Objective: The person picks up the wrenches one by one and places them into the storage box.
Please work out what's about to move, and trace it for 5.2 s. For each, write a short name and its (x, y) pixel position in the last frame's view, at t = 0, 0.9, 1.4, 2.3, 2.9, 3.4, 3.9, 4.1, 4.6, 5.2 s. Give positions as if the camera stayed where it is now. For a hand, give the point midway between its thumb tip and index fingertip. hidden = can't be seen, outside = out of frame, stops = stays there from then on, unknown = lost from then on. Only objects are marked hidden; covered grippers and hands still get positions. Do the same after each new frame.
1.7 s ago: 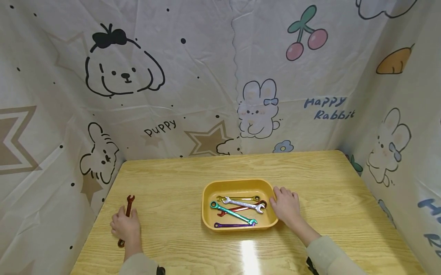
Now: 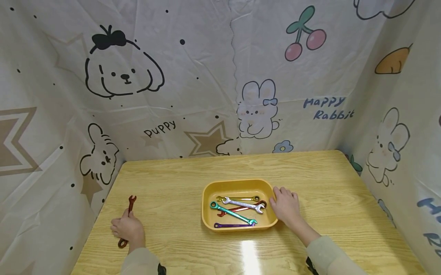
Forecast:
large dark red wrench: (127, 222) (128, 223) (130, 222) (136, 216) (145, 207) (154, 199) (164, 193) (169, 191) (185, 189) (202, 191)
left hand: (131, 209) (131, 210) (133, 208) (140, 202) (150, 194) (161, 187) (172, 182) (177, 180) (193, 180) (210, 182)

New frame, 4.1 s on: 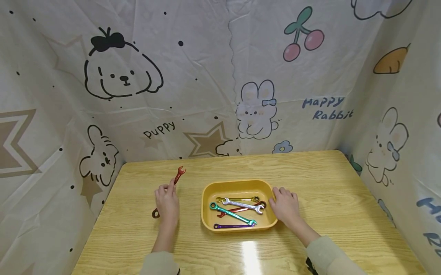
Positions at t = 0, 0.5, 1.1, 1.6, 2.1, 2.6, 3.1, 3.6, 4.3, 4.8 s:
large dark red wrench: (169, 192) (184, 190) (201, 192) (215, 195) (227, 200) (234, 205) (238, 209) (239, 213) stops
left hand: (177, 181) (192, 181) (210, 183) (224, 188) (236, 196) (242, 203) (245, 208) (247, 212) (247, 215) (248, 217)

